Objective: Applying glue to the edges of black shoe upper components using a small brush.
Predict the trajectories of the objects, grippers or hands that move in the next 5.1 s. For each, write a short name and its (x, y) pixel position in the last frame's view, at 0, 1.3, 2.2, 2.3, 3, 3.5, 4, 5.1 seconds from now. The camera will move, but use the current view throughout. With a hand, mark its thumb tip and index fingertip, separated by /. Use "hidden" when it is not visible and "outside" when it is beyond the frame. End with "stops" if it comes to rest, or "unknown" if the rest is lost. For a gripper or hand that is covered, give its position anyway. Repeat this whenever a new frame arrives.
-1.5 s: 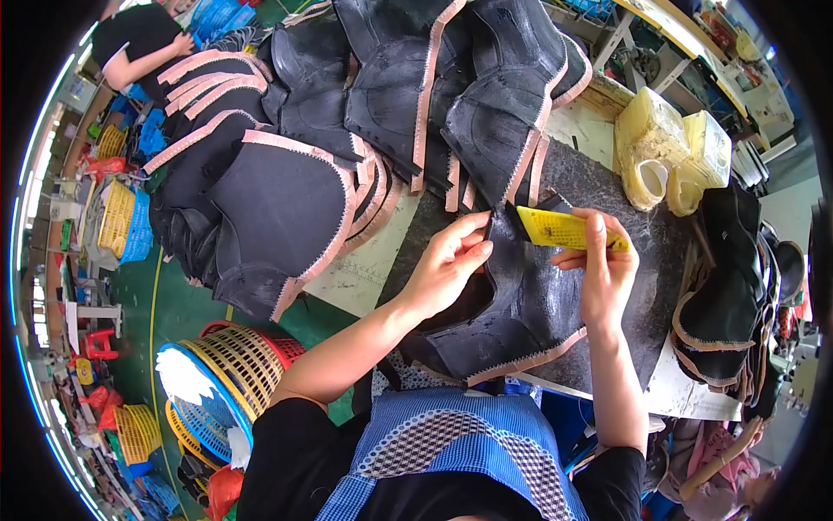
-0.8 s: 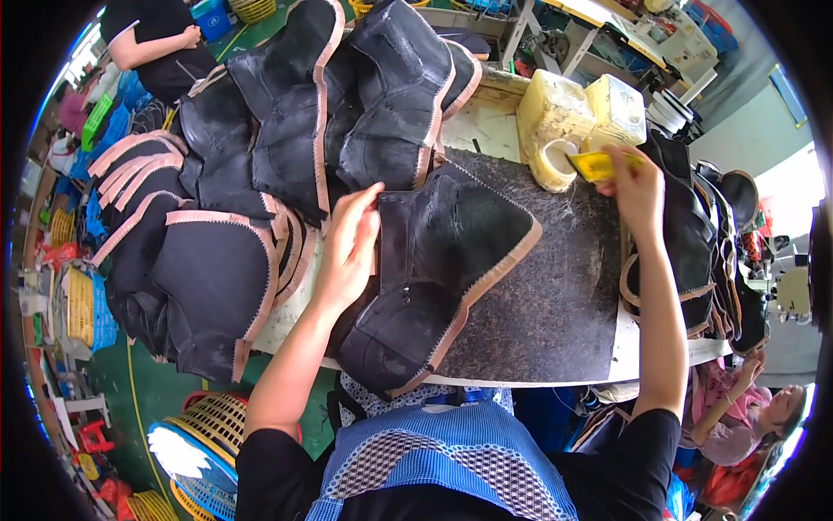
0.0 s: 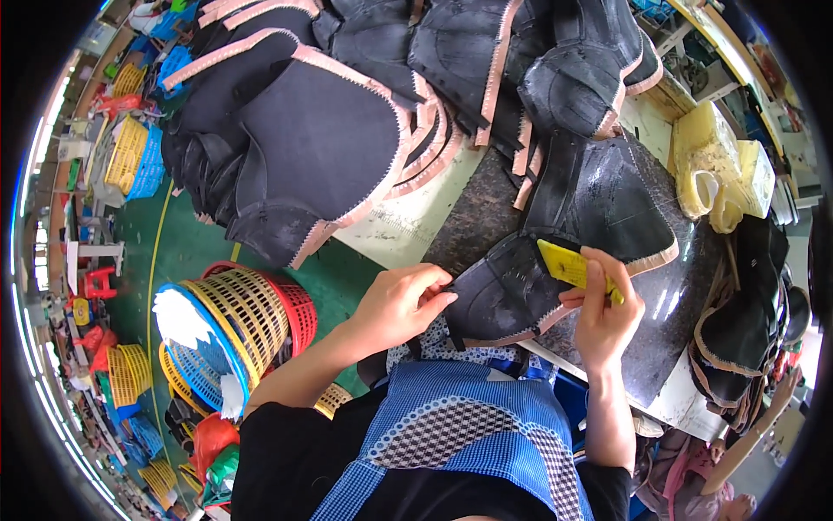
yellow glue brush: (573, 268) (572, 280) (678, 306) (679, 309) (677, 288) (736, 227) (724, 235) (646, 287)
black shoe upper with pink trim: (566, 241) (555, 252) (530, 221) (535, 209) outside outside outside outside
black shoe upper with pink trim: (312, 150) (312, 150) (312, 150) (312, 150) (312, 150) (312, 150) (310, 161) (543, 286)
left hand: (452, 298)/(445, 286) (449, 290)/(453, 286) (483, 172)/(486, 159) (511, 127)/(515, 106) outside (331, 19)/outside (272, 184)/(232, 155) (570, 254)/(563, 226)
right hand: (594, 264)/(584, 255) (577, 295)/(578, 283) (705, 313)/(695, 298) (705, 317)/(696, 302) (708, 302)/(698, 288) (745, 234)/(744, 228) (740, 238)/(730, 234) (673, 277)/(662, 285)

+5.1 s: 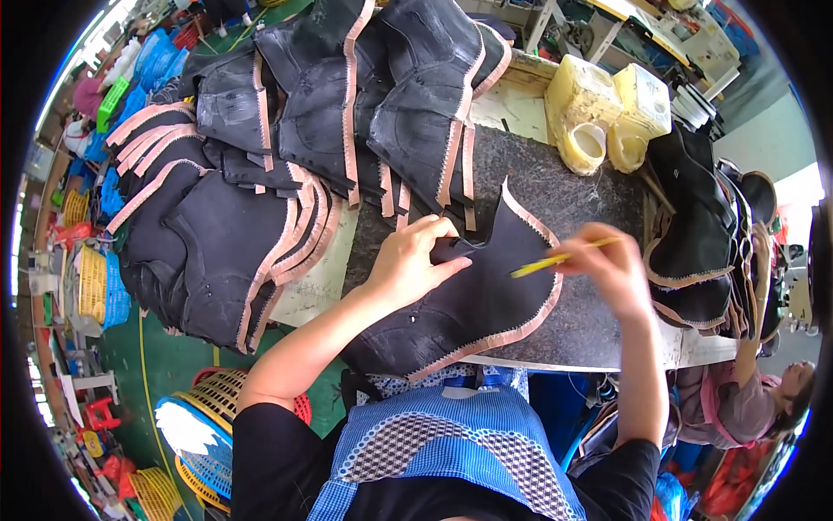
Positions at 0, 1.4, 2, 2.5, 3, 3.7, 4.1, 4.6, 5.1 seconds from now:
yellow glue brush: (553, 260) (553, 284) (643, 150) (640, 156) (507, 225) (484, 268) (512, 211) (629, 149) (612, 152)
black shoe upper with pink trim: (462, 300) (466, 295) (468, 284) (463, 264) (458, 268) (463, 265) (467, 270) (469, 264) (464, 263)
left hand: (467, 262)/(450, 241) (462, 256)/(444, 244) (445, 251)/(419, 237) (423, 215)/(425, 218) (422, 215)/(423, 227) (425, 210)/(433, 208) (425, 212)/(430, 212) (421, 214)/(422, 219) (411, 208)/(420, 216)
right hand: (574, 239)/(571, 250) (560, 287)/(568, 290) (652, 147)/(651, 144) (655, 148)/(647, 149) (547, 185)/(534, 197) (498, 232)/(501, 242) (523, 188)/(518, 200) (650, 137)/(638, 139) (633, 147)/(621, 148)

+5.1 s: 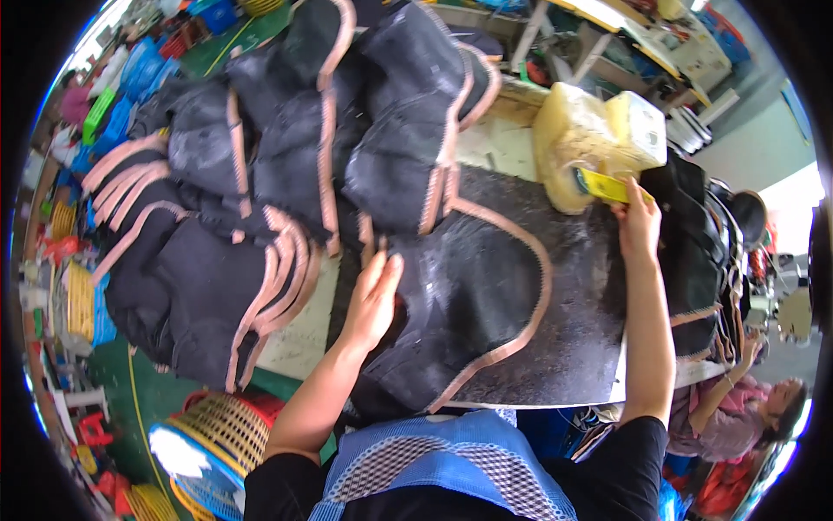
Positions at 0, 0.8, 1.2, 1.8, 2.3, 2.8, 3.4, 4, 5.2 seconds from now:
yellow glue brush: (604, 186) (463, 335) (453, 249) (456, 338) (589, 181) (435, 264) (428, 281) (481, 304) (510, 288)
black shoe upper with pink trim: (449, 306) (451, 301) (461, 313) (442, 300) (422, 248) (430, 246) (431, 250) (429, 257) (421, 257)
left hand: (395, 256)/(404, 262) (406, 262)/(419, 257) (414, 268)/(425, 251) (406, 241)/(425, 223) (345, 287)/(333, 252) (375, 342)/(367, 339) (375, 338)/(366, 335) (379, 340)/(369, 328) (365, 351)/(371, 330)
right hand: (626, 181)/(613, 182) (473, 295)/(475, 307) (467, 223)/(468, 239) (481, 318)/(479, 320) (606, 165)/(601, 167) (450, 243)/(442, 249) (429, 278)/(439, 270) (484, 302)/(485, 297) (536, 264)/(526, 275)

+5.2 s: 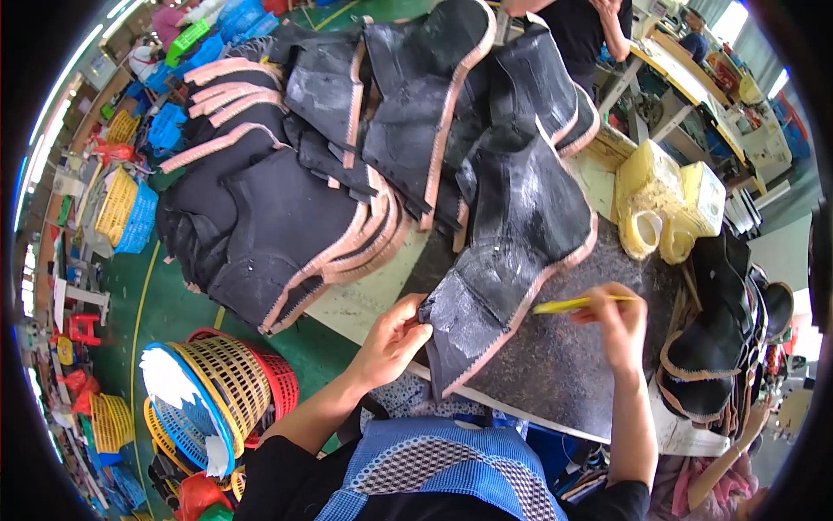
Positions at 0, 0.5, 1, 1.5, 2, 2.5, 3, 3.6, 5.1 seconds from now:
yellow glue brush: (573, 305) (632, 299) (617, 313) (616, 305) (608, 310) (619, 302) (635, 308) (659, 289) (575, 349)
black shoe upper with pink trim: (508, 254) (498, 246) outside (363, 98) stops
black shoe upper with pink trim: (280, 234) (280, 234) (280, 234) (280, 234) (282, 233) (337, 197) (471, 303) (510, 321) (512, 328)
left hand: (428, 327)/(439, 308) (404, 188)/(443, 203) outside (353, 225)/(350, 213) (242, 218)/(219, 219) (204, 232)/(203, 194) (452, 281)/(451, 258) (486, 296)/(485, 277) (496, 301)/(494, 283)
right hand: (601, 287)/(588, 296) (658, 300)/(645, 300) (648, 319)/(637, 314) (648, 310)/(636, 301) (637, 313)/(622, 309) (642, 307)/(632, 305) (654, 317)/(644, 311) (692, 294)/(677, 282) (591, 330)/(591, 333)

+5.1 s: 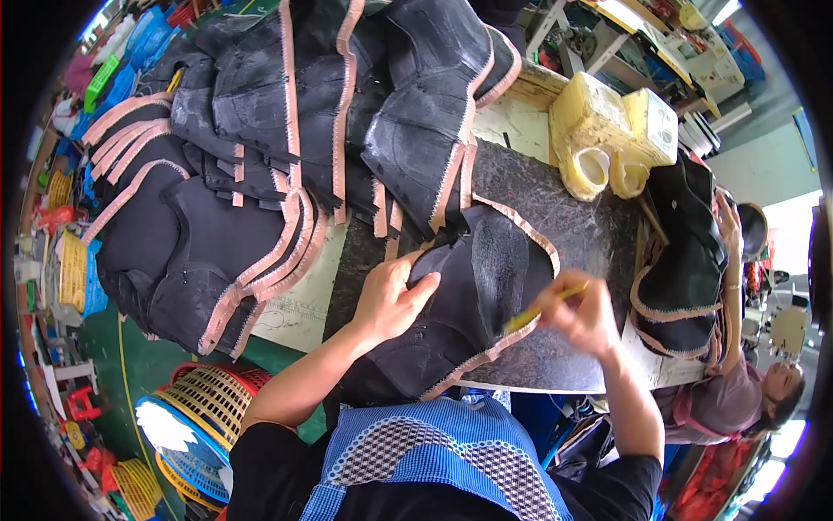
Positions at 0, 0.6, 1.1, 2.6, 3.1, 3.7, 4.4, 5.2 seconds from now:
yellow glue brush: (534, 313) (559, 276) (559, 254) (495, 317) (495, 246) (470, 226) (580, 249) (440, 279)
black shoe upper with pink trim: (462, 300) (460, 303) (468, 296) (464, 296) (462, 307) (466, 307) (437, 270) (429, 248)
left hand: (436, 277)/(432, 257) (430, 271)/(425, 263) (432, 274)/(429, 257) (419, 236)/(408, 254) (418, 238)/(415, 228) (426, 247)/(429, 222) (407, 192)/(421, 159) (379, 331)/(365, 296)
right hand: (546, 290)/(548, 292) (562, 286)/(564, 289) (569, 252)/(572, 263) (506, 271)/(509, 278) (512, 238)/(503, 239) (500, 226)/(490, 218) (619, 247)/(602, 244) (471, 228)/(460, 234)

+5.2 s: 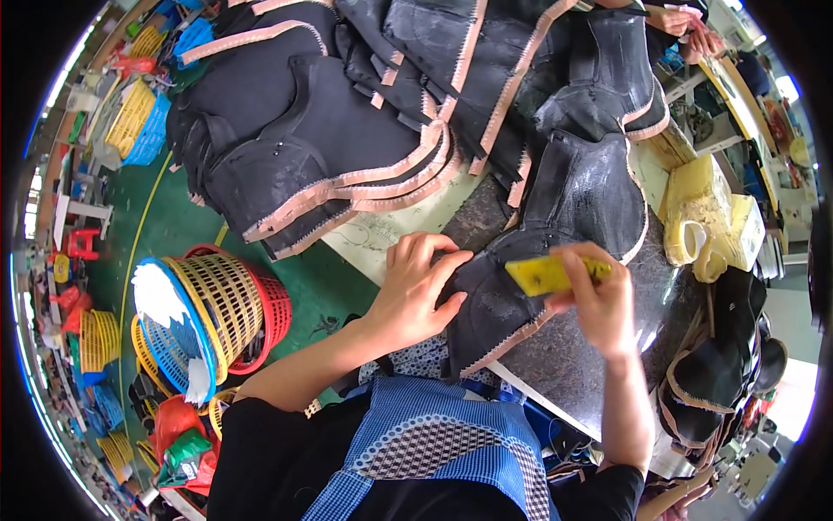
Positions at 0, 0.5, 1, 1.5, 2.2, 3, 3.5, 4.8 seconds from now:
yellow glue brush: (547, 274) (537, 299) (544, 314) (527, 294) (662, 332) (666, 324) (695, 324) (620, 243)
black shoe upper with pink trim: (547, 241) (552, 252) (546, 258) (551, 255) (723, 60) (544, 21) stops
black shoe upper with pink trim: (319, 143) (319, 143) (319, 143) (319, 143) (319, 143) (319, 143) (298, 158) (544, 300)
left hand: (459, 297)/(467, 256) (460, 299)/(452, 285) (449, 298)/(447, 286) (461, 306)/(466, 298) unknown
right hand: (598, 242)/(581, 242) (543, 292)/(554, 293) (547, 325)/(551, 316) (569, 275)/(546, 273) (682, 351)/(677, 334) (682, 341)/(685, 322) (718, 338)/(715, 324) (619, 248)/(615, 256)

